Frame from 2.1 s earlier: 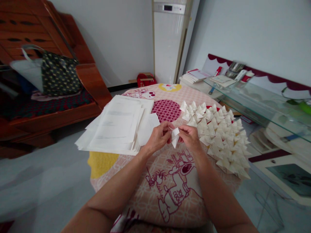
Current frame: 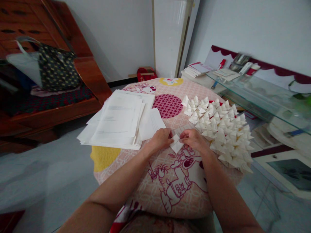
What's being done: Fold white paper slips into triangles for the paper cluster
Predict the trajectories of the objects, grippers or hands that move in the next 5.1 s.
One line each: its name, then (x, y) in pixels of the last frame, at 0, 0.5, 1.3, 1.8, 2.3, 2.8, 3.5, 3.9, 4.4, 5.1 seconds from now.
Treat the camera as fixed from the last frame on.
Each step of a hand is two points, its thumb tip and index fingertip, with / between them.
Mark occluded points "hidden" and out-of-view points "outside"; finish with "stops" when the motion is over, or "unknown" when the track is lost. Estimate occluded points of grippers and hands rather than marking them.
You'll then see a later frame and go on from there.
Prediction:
left hand: (171, 140)/(171, 139) (171, 141)/(171, 141) (173, 139)/(177, 140) (169, 140)/(177, 140) (174, 146)/(177, 141) (175, 148)/(177, 141) (168, 143)/(176, 140) (167, 140)/(175, 140) (166, 139)/(177, 140) (174, 143)/(177, 135)

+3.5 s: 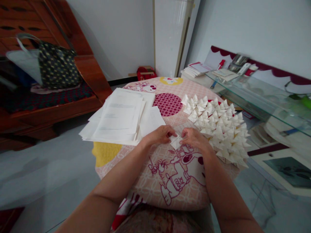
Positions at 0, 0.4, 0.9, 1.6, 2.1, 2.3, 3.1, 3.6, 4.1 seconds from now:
small folded white paper slip: (176, 142) (175, 141) (176, 141) (177, 141) (176, 142) (175, 133) (178, 127) (177, 134) (179, 131)
left hand: (168, 140)/(176, 137) (167, 138)/(175, 137) (166, 137)/(177, 138) (173, 140)/(176, 133) (174, 136)/(175, 133) (169, 128)/(172, 126) (177, 123)/(171, 127) (176, 129)/(171, 131) (177, 127)/(172, 129)
right hand: (182, 142)/(183, 138) (181, 142)/(183, 138) (183, 142)/(182, 138) (181, 140)/(183, 138) (182, 140)/(183, 138) (177, 133)/(180, 134) (180, 126)/(181, 132) (184, 127)/(183, 130) (186, 124)/(185, 128)

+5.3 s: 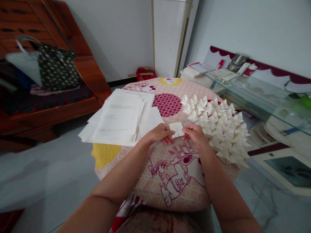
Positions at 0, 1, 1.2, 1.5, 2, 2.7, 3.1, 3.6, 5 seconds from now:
small folded white paper slip: (177, 130) (175, 137) (175, 137) (176, 136) (176, 136) (177, 136) (176, 135) (177, 135) (174, 136)
left hand: (176, 134)/(171, 138) (172, 139)/(176, 134) (171, 139)/(175, 136) (172, 137)/(174, 138) (173, 132)/(172, 134) (174, 132)/(171, 133) (173, 132)/(171, 133) (173, 132)/(172, 132) (168, 132)/(165, 133)
right hand: (180, 130)/(183, 132) (180, 141)/(178, 139) (179, 139)/(178, 141) (180, 135)/(180, 141) (182, 135)/(182, 139) (184, 136)/(183, 138) (185, 135)/(183, 138) (185, 135)/(184, 138) (176, 134)/(176, 134)

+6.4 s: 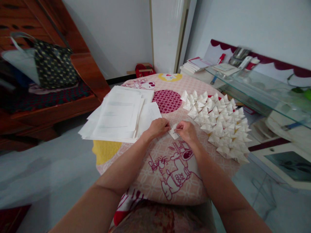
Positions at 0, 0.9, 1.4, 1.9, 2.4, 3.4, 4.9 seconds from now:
right hand: (175, 130)/(176, 130) (176, 130)/(176, 130) (185, 133)/(184, 133) (185, 123)/(182, 123) (175, 130)/(174, 131) (175, 130)/(176, 131) (181, 130)/(178, 130)

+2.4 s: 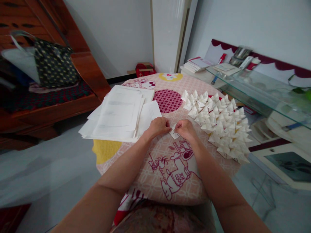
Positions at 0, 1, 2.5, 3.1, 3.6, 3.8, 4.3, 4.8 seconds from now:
left hand: (169, 129)/(167, 129) (173, 129)/(172, 128) (171, 129)/(173, 127) (168, 134)/(172, 134) (172, 130)/(170, 132) stops
right hand: (175, 130)/(174, 131) (175, 130)/(176, 131) (181, 129)/(178, 130) (181, 135)/(181, 140) (180, 132)/(180, 135) (181, 131)/(181, 134) stops

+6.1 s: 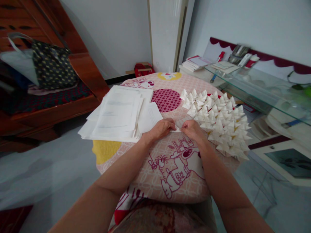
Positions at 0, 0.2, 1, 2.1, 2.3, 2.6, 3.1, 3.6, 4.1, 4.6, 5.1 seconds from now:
small folded white paper slip: (177, 130) (177, 130) (177, 130) (175, 130) (173, 130) (172, 129) (175, 127) (173, 120) (174, 119) (174, 120) (177, 122)
left hand: (170, 129)/(175, 132) (169, 130)/(175, 133) (170, 129)/(175, 132) (170, 131)/(175, 129) (166, 131)/(175, 130) (165, 126)/(174, 123) (174, 127)/(177, 126) (173, 119)/(171, 118) (173, 119)/(172, 118) (173, 119)/(171, 117) (175, 117)/(174, 117)
right hand: (182, 129)/(181, 130) (179, 130)/(181, 130) (185, 131)/(183, 131) (175, 131)/(180, 130) (176, 131)/(180, 130) (176, 131)/(180, 130) (176, 129)/(179, 129) (176, 120)/(178, 124) (177, 119)/(176, 122) (176, 120)/(175, 123) (177, 124)/(174, 126)

